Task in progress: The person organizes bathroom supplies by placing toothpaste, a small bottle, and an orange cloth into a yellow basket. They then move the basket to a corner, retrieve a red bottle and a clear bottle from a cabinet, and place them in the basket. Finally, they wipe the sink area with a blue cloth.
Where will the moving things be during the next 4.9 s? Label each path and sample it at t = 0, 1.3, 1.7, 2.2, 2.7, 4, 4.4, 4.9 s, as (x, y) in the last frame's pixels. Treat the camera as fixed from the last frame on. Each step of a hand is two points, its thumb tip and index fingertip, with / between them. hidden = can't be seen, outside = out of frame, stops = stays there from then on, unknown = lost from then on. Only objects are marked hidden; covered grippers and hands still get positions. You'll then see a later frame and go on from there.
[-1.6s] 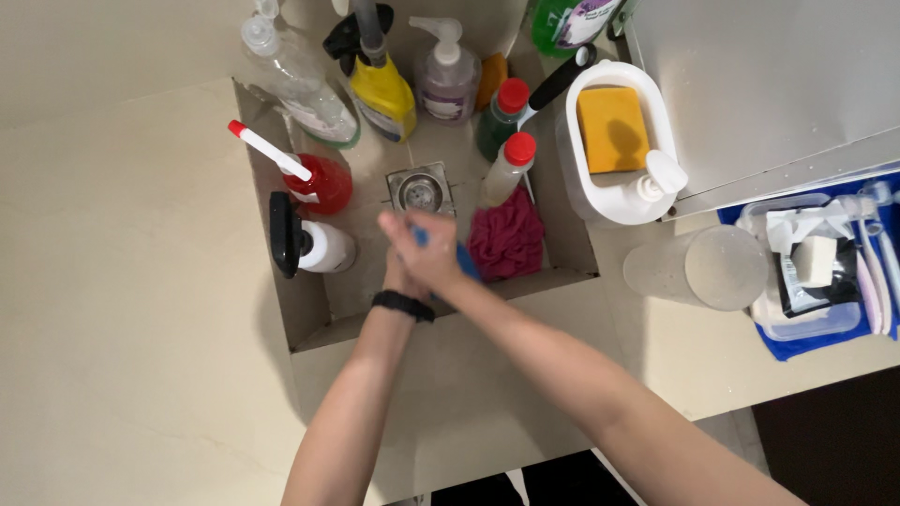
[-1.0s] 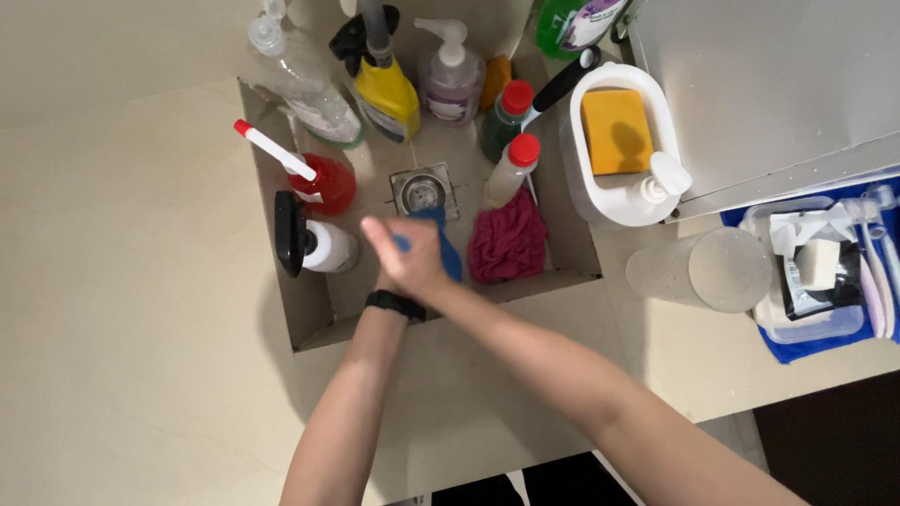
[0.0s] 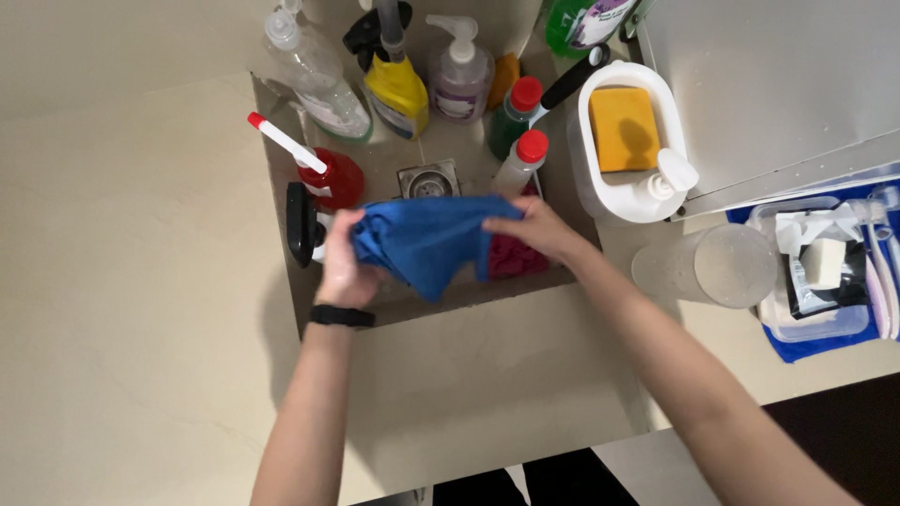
blue cloth: (429, 242) (431, 250) (434, 235) (421, 255) (420, 248) (453, 238) (433, 247) (433, 270)
left hand: (360, 212)/(389, 215) (374, 229)/(395, 222) (415, 215)/(436, 218) (406, 225)/(412, 223) (398, 225)/(407, 226) (414, 248)/(398, 230) (366, 219)/(378, 222) (416, 221)/(433, 224)
right hand: (484, 227)/(480, 224) (461, 231)/(459, 208) (411, 220)/(414, 228) (433, 224)/(445, 208) (462, 232)/(457, 223) (452, 193)/(462, 205) (466, 243)/(470, 233) (399, 199)/(405, 217)

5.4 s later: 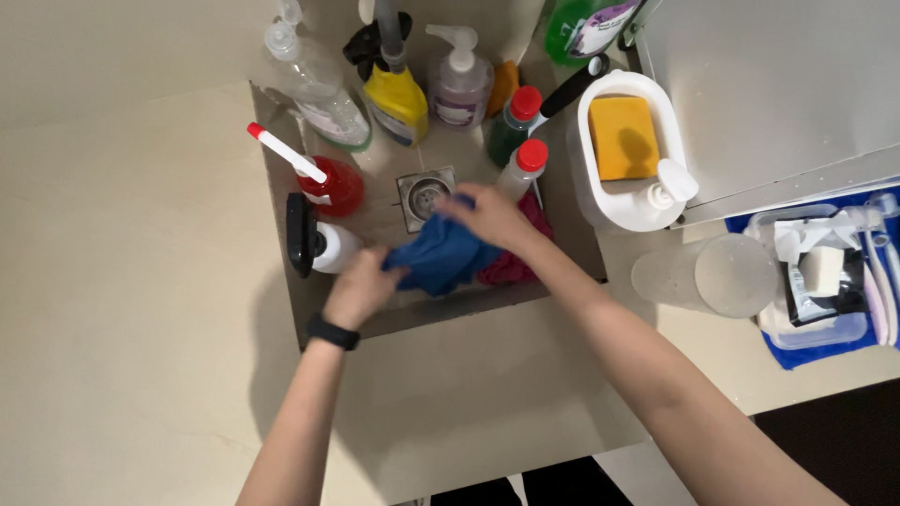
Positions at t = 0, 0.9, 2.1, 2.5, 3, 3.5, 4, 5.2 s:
blue cloth: (443, 253) (442, 262) (427, 243) (432, 231) (450, 261) (424, 262) (419, 266) (416, 250)
left hand: (408, 269)/(398, 260) (422, 228)/(438, 229) (412, 223)/(426, 231) (400, 215)/(427, 213) (423, 229)/(443, 235) (413, 283)/(409, 282) (401, 230)/(419, 219) (391, 221)/(408, 222)
right hand: (440, 214)/(450, 209) (419, 193)/(418, 202) (404, 238)/(415, 244) (440, 189)/(442, 191) (430, 201)/(438, 209) (447, 260)/(454, 206) (391, 272)/(404, 271) (430, 214)/(433, 212)

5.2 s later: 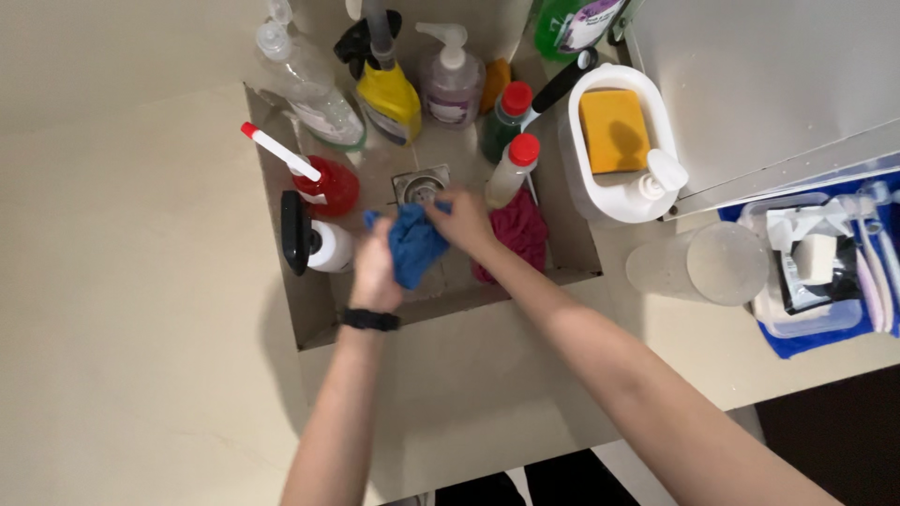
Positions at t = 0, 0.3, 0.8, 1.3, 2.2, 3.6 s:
blue cloth: (413, 243) (420, 254) (426, 235) (451, 245) (415, 251) (423, 243)
left hand: (387, 215)/(404, 215) (419, 194)/(427, 215) (382, 220)/(381, 209) (399, 217)/(419, 226) (380, 237)/(386, 231) (368, 226)/(389, 226)
right hand: (426, 207)/(429, 206) (440, 242)/(433, 166) (469, 255)/(467, 225) (379, 236)/(394, 249) (453, 263)/(450, 242) (459, 249)/(456, 226)

